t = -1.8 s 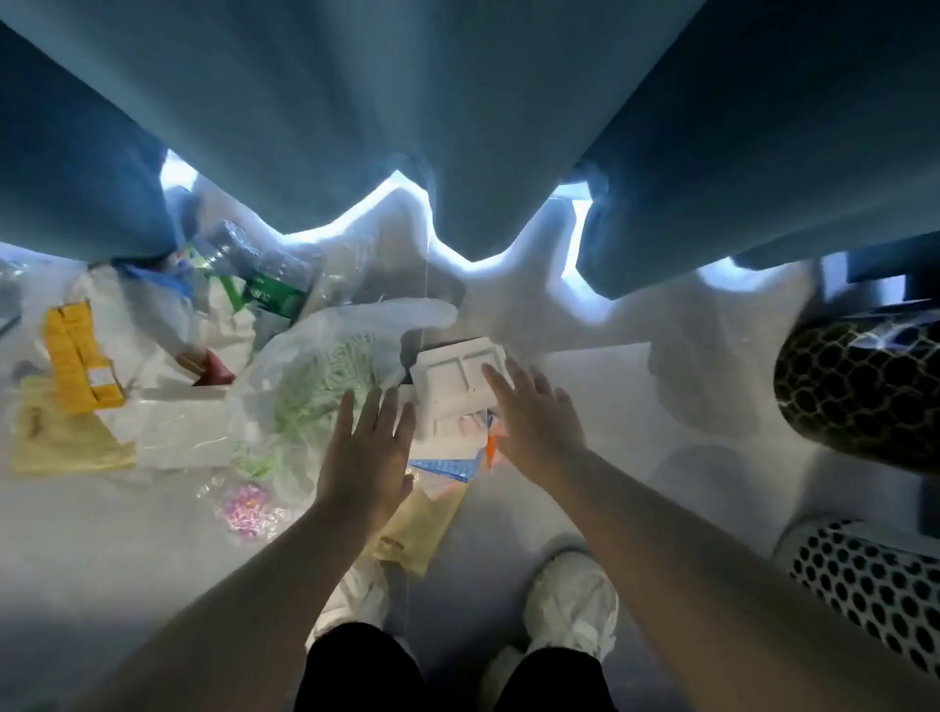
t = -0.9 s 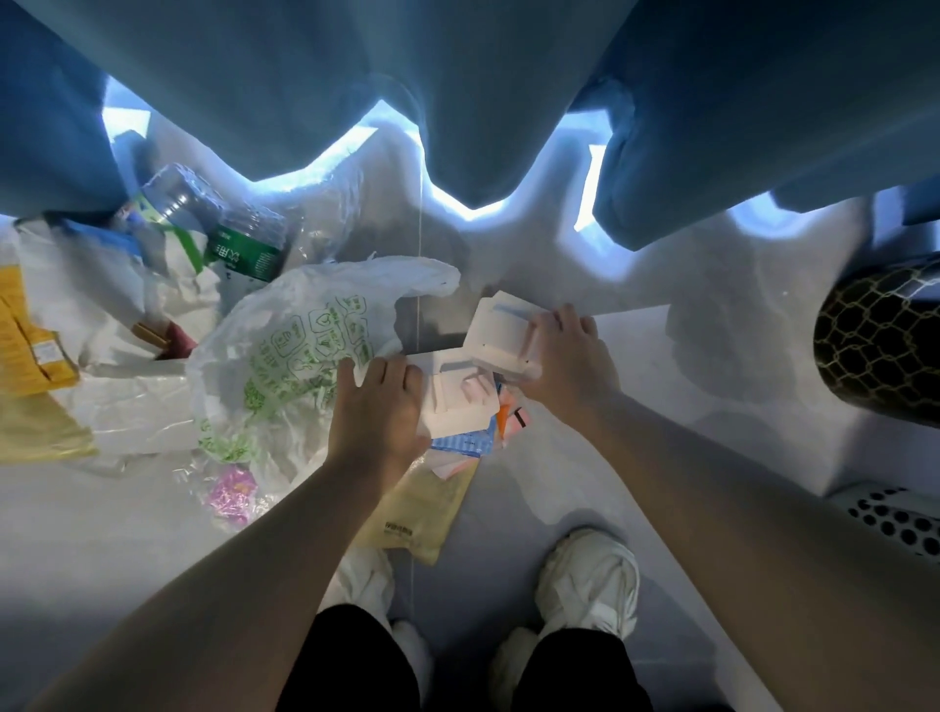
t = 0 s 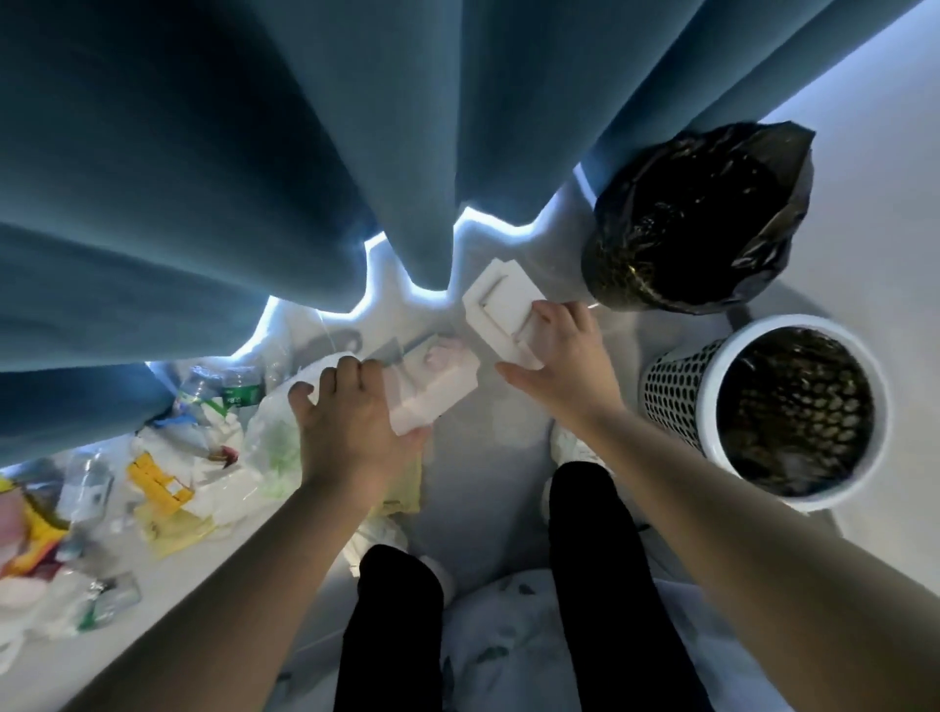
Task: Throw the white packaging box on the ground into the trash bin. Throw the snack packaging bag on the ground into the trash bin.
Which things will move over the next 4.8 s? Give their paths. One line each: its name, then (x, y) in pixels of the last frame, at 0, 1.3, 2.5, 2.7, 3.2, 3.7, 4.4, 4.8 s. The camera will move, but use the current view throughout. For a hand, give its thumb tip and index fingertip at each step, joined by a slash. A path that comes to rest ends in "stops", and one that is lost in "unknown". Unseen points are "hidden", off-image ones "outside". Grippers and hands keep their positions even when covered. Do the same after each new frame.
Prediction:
white square packaging tray: (507, 308) (698, 208) hidden hidden hidden hidden hidden hidden
white oblong packaging tray: (429, 382) (666, 243) hidden hidden hidden hidden hidden hidden
blue cartoon snack bag: (386, 431) (386, 431) (386, 431) (386, 431) (377, 423) (400, 419) (479, 375) (497, 372)
translucent white wrapper: (392, 450) (392, 450) (392, 450) (392, 450) (392, 450) (392, 450) (433, 401) (443, 406)
left hand: (419, 428)/(371, 382) (634, 279)/(629, 223) (389, 450)/(363, 405) (372, 470)/(343, 434) (377, 473)/(352, 440) (376, 473)/(358, 444) (423, 426)/(416, 389) (419, 403)/(420, 375)
right hand: (502, 366)/(534, 309) (678, 243)/(714, 215) (452, 414)/(445, 358) (428, 438)/(415, 388) (400, 424)/(386, 384) (421, 407)/(421, 400) (488, 380)/(498, 378) (510, 374)/(515, 374)

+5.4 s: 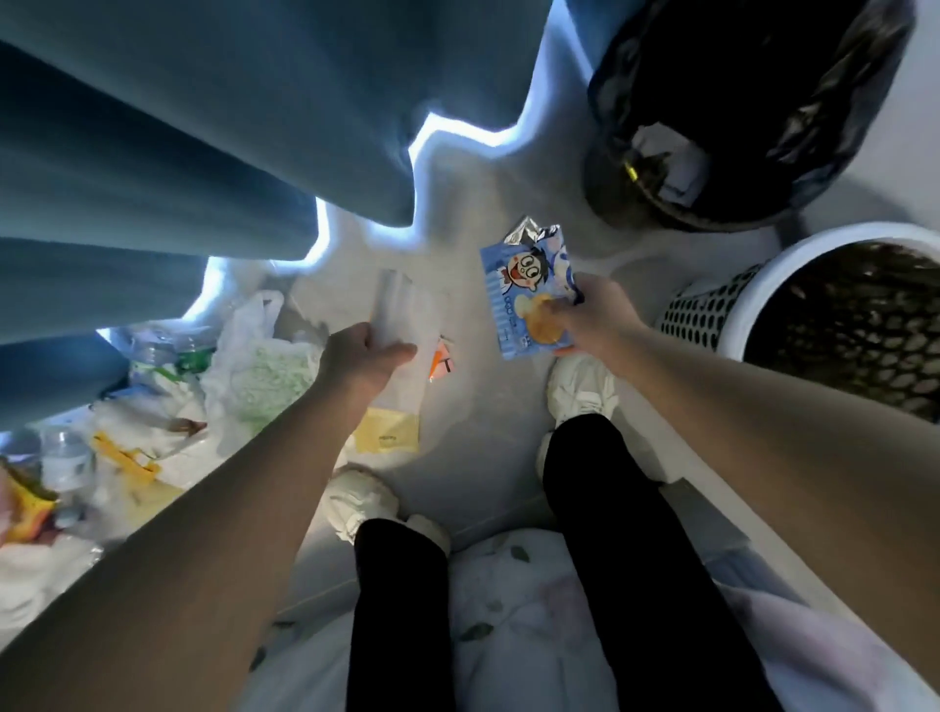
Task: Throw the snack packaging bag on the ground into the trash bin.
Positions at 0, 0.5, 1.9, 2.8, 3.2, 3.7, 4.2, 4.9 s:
blue cartoon snack bag: (530, 291) (820, 95) (712, 97) hidden hidden hidden hidden hidden
translucent white wrapper: (404, 338) (603, 161) (714, 133) (714, 133) (714, 133) (714, 133) (714, 133) hidden
orange snack bag with pink strip: (441, 360) hidden hidden (398, 343) (407, 337) (455, 333) (480, 287) (877, 101)
yellow WAITU pouch: (388, 429) (388, 429) (388, 429) (388, 429) (385, 398) (407, 406) (402, 389) (658, 156)
left hand: (415, 344)/(401, 341) (663, 128)/(629, 130) (489, 310)/(459, 234) (394, 429)/(362, 399) (394, 416)/(351, 391) (379, 407)/(371, 404) (359, 394)/(348, 393) (627, 131)/(621, 135)
right hand: (547, 303)/(540, 302) (823, 118)/(821, 139) (594, 251)/(604, 157) (421, 374)/(417, 329) (423, 366)/(434, 326) (454, 355)/(472, 331) (476, 325)/(501, 294) (872, 142)/(921, 121)

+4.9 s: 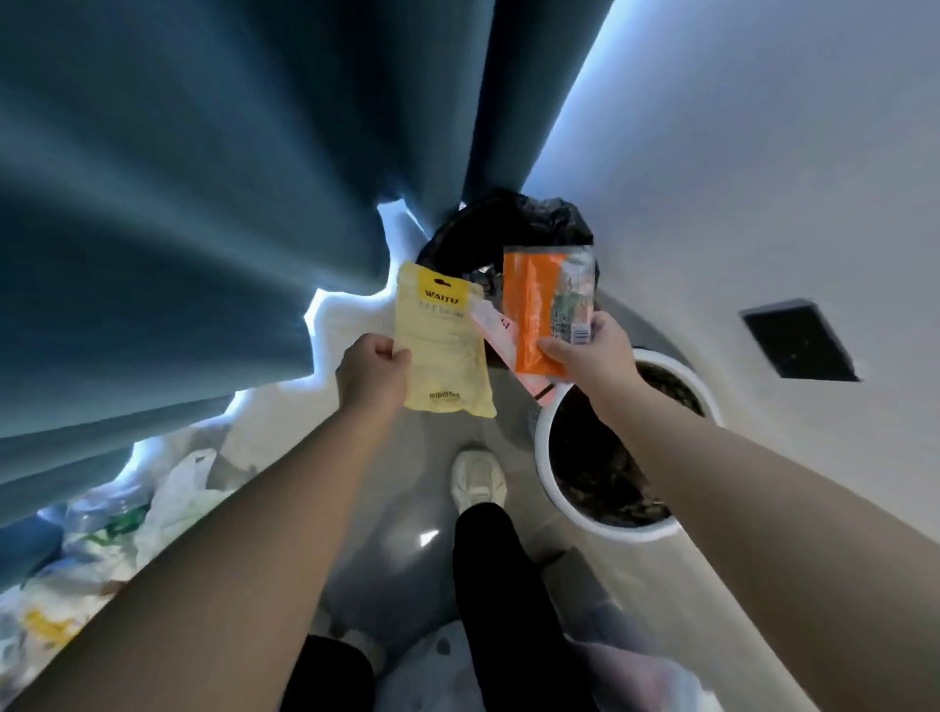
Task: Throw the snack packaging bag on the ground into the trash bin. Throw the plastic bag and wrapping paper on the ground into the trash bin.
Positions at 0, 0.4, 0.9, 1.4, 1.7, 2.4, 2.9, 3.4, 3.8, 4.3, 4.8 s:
orange snack bag with pink strip: (546, 308) (594, 303) (527, 269) (485, 297) (485, 297) hidden hidden hidden hidden hidden hidden
yellow WAITU pouch: (444, 341) (497, 300) (500, 272) (500, 272) (500, 272) (500, 272) hidden hidden hidden hidden hidden
white plastic bag with green print: (179, 506) (179, 506) (179, 506) (179, 506) (179, 506) (179, 506) (179, 506) (220, 526) (279, 506) (299, 517) (277, 512)
left hand: (400, 348)/(399, 349) (464, 307)/(470, 298) (424, 352)/(416, 298) (411, 382)/(393, 319) (378, 447)/(345, 383) (194, 646)/(139, 614) (179, 585)/(117, 574) (171, 564)/(168, 547) (196, 530)/(200, 516) (228, 508)/(213, 504) (223, 511)/(219, 505)
right hand: (536, 340)/(564, 323) (587, 326)/(609, 313) (524, 289)/(547, 276) (518, 336)/(523, 272) (459, 394)/(457, 314) (252, 583)/(204, 530) (225, 564)/(174, 527) (213, 550)/(151, 501) (242, 495)/(244, 484) (251, 497)/(238, 496) (236, 502)/(232, 500)

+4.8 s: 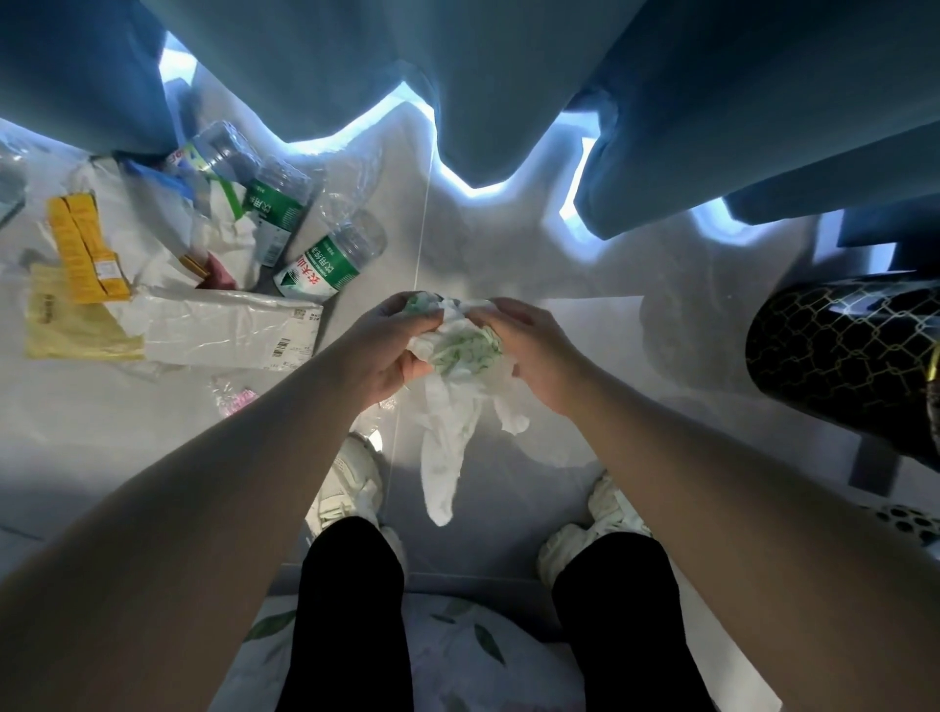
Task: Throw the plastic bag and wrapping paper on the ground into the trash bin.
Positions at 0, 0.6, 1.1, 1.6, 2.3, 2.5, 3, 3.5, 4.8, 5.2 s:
white plastic bag with green print: (458, 364) (471, 354) (502, 366) (478, 354) (329, 416) (282, 437) (263, 434) (291, 431) outside outside
clear wrapper with white paper: (362, 400) (362, 400) (362, 400) (362, 400) (362, 400) (362, 400) (345, 386) (434, 371) outside outside
left hand: (444, 315)/(445, 304) (455, 327)/(482, 310) (451, 336)/(452, 319) (459, 271)/(502, 325) (298, 411)/(298, 395) (250, 414)/(258, 405) (234, 405)/(244, 404) (249, 409)/(258, 401) outside outside
right hand: (472, 319)/(461, 311) (492, 309)/(477, 306) (500, 314)/(523, 309) (450, 364)/(483, 320) (407, 370)/(416, 354) (391, 394)/(406, 358) (367, 385)/(387, 358) (443, 381)/(462, 383) outside outside

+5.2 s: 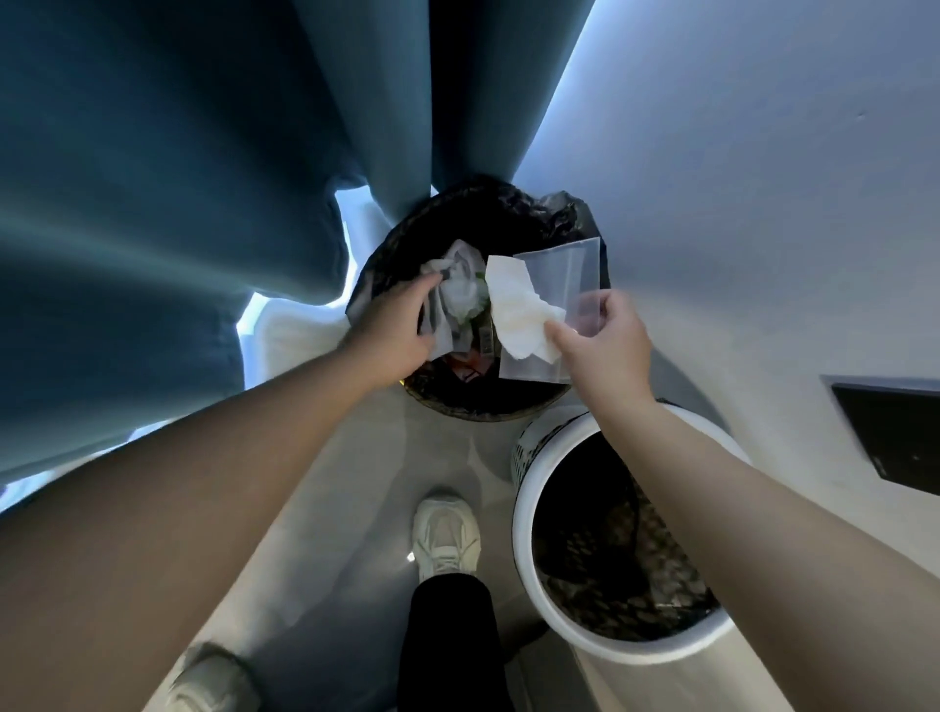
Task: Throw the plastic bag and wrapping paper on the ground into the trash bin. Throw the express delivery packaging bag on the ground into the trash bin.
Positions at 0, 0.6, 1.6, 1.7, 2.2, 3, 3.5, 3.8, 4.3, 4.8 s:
white plastic bag with green print: (457, 291) (423, 302) stops
clear wrapper with white paper: (540, 308) (478, 317) (405, 365) (405, 365) (405, 365) (405, 365) (405, 365) (405, 365) (405, 365) hidden
small clear bag with pink print: outside outside outside outside outside (113, 701) outside outside outside (258, 567)
white delivery mailer with barcode: (18, 678) (18, 678) (18, 678) (18, 678) (18, 678) (12, 687) outside outside outside (380, 418)
left hand: (431, 321)/(437, 259) (370, 394)/(356, 307) outside/(9, 678) outside/(9, 697) outside (120, 696)/(118, 704) outside outside outside (253, 561)/(249, 559)
right hand: (555, 318)/(575, 306) (473, 340)/(517, 278) (100, 641)/(77, 572) (89, 662)/(59, 598) (147, 665)/(124, 624) (85, 632)/(84, 625) (38, 664)/(30, 664) (10, 661)/(3, 669) (111, 630)/(117, 647) (468, 475)/(497, 501)

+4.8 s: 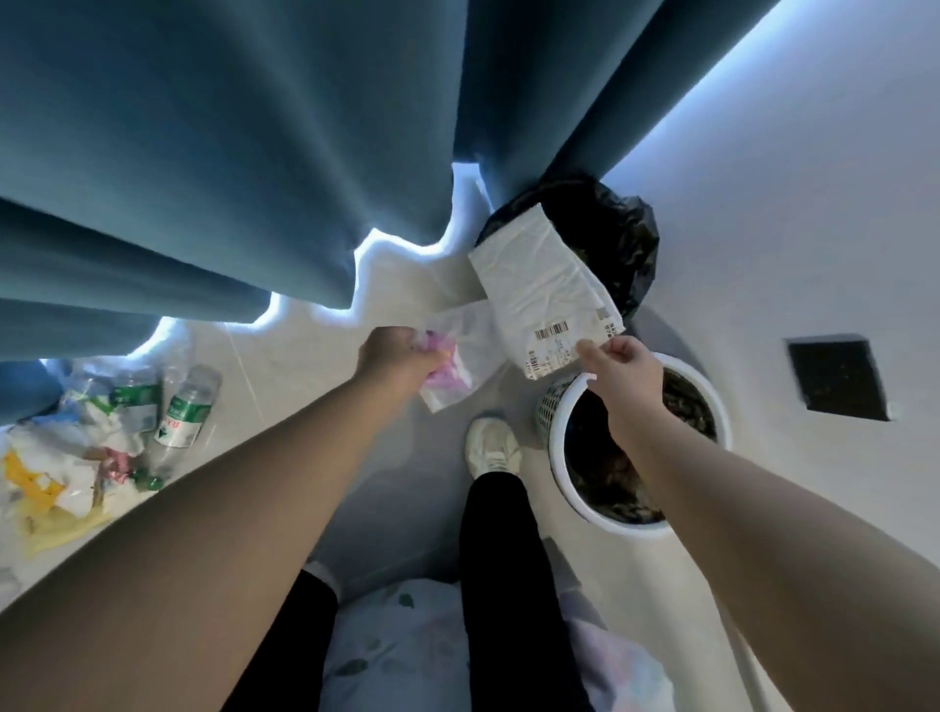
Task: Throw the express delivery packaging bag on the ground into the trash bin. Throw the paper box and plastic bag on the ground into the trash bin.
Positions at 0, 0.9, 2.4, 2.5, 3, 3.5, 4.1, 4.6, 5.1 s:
small clear bag with pink print: (454, 360) (555, 271) hidden hidden hidden hidden hidden hidden hidden
white delivery mailer with barcode: (545, 291) (616, 237) (559, 261) (559, 261) (559, 261) hidden hidden hidden hidden
yellow paper box with plastic packaging: (31, 482) (31, 482) (31, 482) (31, 482) (31, 482) (31, 482) (18, 469) (2, 473) outside
crumpled white wrapper with green stripe: (112, 429) (112, 429) (112, 429) (112, 429) (112, 429) (112, 429) (105, 418) (108, 411) (61, 417)
left hand: (450, 356)/(443, 358) (509, 288)/(511, 250) (404, 341)/(403, 287) (363, 360)/(360, 306) (172, 495)/(154, 450) (90, 528)/(74, 494) (109, 463)/(51, 461) (52, 470)/(52, 471) outside
right hand: (579, 342)/(596, 357) (636, 291)/(644, 301) (486, 321)/(491, 275) (448, 334)/(449, 284) (243, 429)/(227, 382) (173, 433)/(153, 402) (131, 441)/(116, 414) (139, 410)/(133, 413) (92, 415)/(89, 417)

